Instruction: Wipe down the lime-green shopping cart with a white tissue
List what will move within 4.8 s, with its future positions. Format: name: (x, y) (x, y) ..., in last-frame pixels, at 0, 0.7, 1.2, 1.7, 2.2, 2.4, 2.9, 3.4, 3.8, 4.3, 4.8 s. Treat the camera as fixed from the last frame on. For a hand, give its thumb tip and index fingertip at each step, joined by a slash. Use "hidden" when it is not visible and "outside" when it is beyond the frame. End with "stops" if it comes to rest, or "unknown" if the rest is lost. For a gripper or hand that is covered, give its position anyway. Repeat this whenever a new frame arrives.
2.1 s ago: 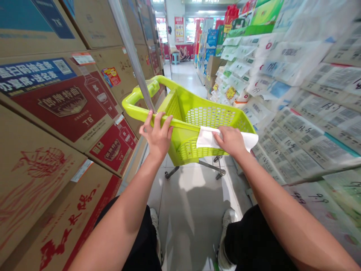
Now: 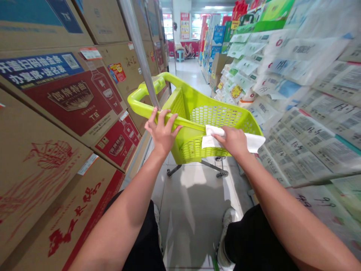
lime-green shopping cart: (195, 120) (194, 120) (200, 121) (194, 119) (197, 119) (198, 119) (200, 119) (208, 119) (211, 118) (212, 116) (205, 119)
white tissue: (231, 139) (229, 139) (215, 137) (231, 142) (216, 139) (216, 138) (227, 142) (233, 146) (234, 144) (229, 141) (239, 143)
left hand: (180, 126)/(175, 116) (179, 125)/(175, 116) (184, 128)/(181, 119) (176, 123)/(171, 114) (180, 127)/(175, 117) (178, 128)/(176, 116) (191, 130)/(191, 123) (211, 135)/(205, 127) (211, 136)/(214, 130) (214, 136)/(214, 126) (202, 131)/(203, 124)
right hand: (212, 134)/(221, 134) (212, 135)/(220, 134) (195, 134)/(202, 129) (221, 138)/(229, 136) (203, 133)/(208, 123) (206, 129)/(212, 129) (226, 130)/(230, 136) (232, 132)/(232, 138) (240, 131)/(241, 138) (231, 132)/(228, 131) (236, 131)/(238, 137)

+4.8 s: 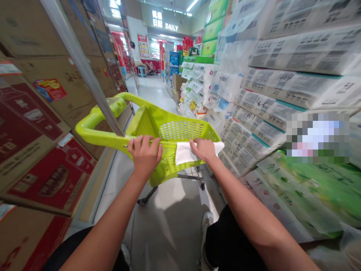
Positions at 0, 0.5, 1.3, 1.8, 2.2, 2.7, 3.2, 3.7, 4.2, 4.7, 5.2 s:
lime-green shopping cart: (161, 135) (161, 136) (158, 137) (150, 137) (148, 139) (152, 138) (155, 138) (154, 138) (148, 138) (144, 138) (131, 137)
white tissue: (196, 151) (177, 154) (177, 155) (183, 154) (185, 154) (173, 155) (191, 155) (171, 155) (186, 155) (165, 155) (163, 162)
left hand: (160, 147)/(160, 140) (153, 146)/(153, 140) (151, 146)/(149, 144) (135, 143)/(134, 138) (137, 146)/(136, 141) (138, 146)/(141, 142) (142, 146)/(146, 142) (141, 147)/(143, 143) (136, 144)/(135, 141) (131, 141)/(128, 143) (135, 144)/(132, 140)
right hand: (191, 141)/(195, 145) (165, 148)/(171, 146) (162, 149)/(173, 148) (173, 150)/(183, 150) (174, 150)/(182, 150) (162, 150)/(172, 150) (180, 150)/(186, 150) (160, 150)/(168, 150) (177, 150)/(184, 151) (154, 154)/(162, 151) (175, 164)/(174, 157)

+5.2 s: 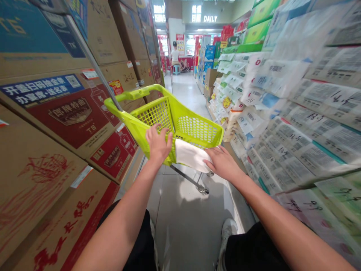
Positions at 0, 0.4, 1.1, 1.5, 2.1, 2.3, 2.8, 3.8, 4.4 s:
lime-green shopping cart: (168, 128) (168, 128) (178, 129) (179, 129) (175, 126) (175, 126) (176, 126) stops
white tissue: (193, 156) (199, 156) (186, 162) (176, 162) (171, 153) (167, 157) (171, 161) (190, 162) (186, 163)
left hand: (171, 135)/(168, 131) (191, 148)/(186, 146) (174, 141)/(173, 142) (171, 139)/(171, 140) (150, 134)/(150, 134) (147, 141)/(144, 138) (149, 144)/(146, 146) (166, 145)/(162, 132) (162, 145)/(163, 130)
right hand: (205, 160)/(204, 153) (216, 144)/(213, 141) (205, 152)/(205, 154) (191, 156)/(196, 158) (187, 144)/(187, 149) (190, 147)/(189, 143) (164, 166)/(171, 159) (180, 165)/(189, 162) (180, 164)/(188, 162)

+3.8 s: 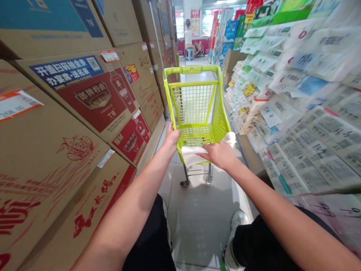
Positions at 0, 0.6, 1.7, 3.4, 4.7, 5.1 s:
lime-green shopping cart: (197, 114) (199, 115) (205, 117) (210, 116) stops
white tissue: (208, 152) (204, 153) (209, 158) (239, 163) (218, 145) (206, 136)
left hand: (184, 133)/(179, 120) (180, 133)/(180, 118) (193, 136)/(185, 122) unknown
right hand: (197, 154)/(206, 152) (198, 154)/(206, 152) (201, 157)/(205, 156) (233, 141)/(227, 144) (231, 151)/(231, 146) (225, 150)/(226, 146)

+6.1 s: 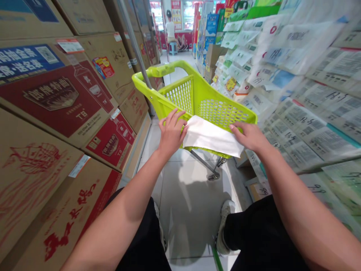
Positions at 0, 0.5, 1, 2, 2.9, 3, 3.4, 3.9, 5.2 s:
lime-green shopping cart: (193, 110) (197, 113) (197, 115) (188, 118) stops
white tissue: (213, 137) (221, 134) (221, 137) (214, 136) (215, 135) (218, 135) (229, 136) (219, 137) (223, 135)
left hand: (187, 127)/(188, 126) (186, 127)/(191, 112) (191, 124)/(192, 118) (193, 128)/(192, 119) (192, 126)/(193, 120) (192, 126)/(193, 122) (196, 131)/(194, 122) (191, 128)/(191, 119) (196, 130)/(194, 120)
right hand: (230, 127)/(229, 130) (217, 124)/(221, 127) (215, 124)/(221, 130) (208, 123)/(211, 126) (202, 123)/(206, 128) (205, 123)/(211, 128) (219, 125)/(227, 130) (210, 125)/(218, 130) (212, 124)/(217, 124)

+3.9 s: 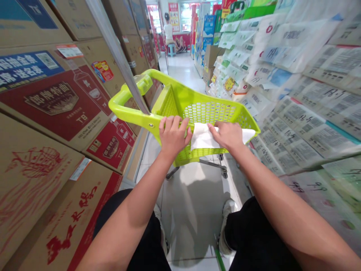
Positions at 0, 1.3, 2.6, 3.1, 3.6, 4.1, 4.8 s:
white tissue: (218, 137) (221, 135) (222, 135) (216, 135) (228, 136) (212, 135) (215, 137)
left hand: (189, 129)/(189, 120) (194, 131)/(192, 121) (191, 128)/(192, 122) (197, 130)/(195, 119) (192, 129)/(193, 120) (195, 129)/(195, 114) (197, 131)/(192, 117)
right hand: (208, 125)/(216, 130) (210, 124)/(215, 124) (218, 124)/(222, 124) (204, 125)/(208, 127) (229, 123)/(232, 130) (198, 125)/(202, 127) (205, 130)/(207, 123)

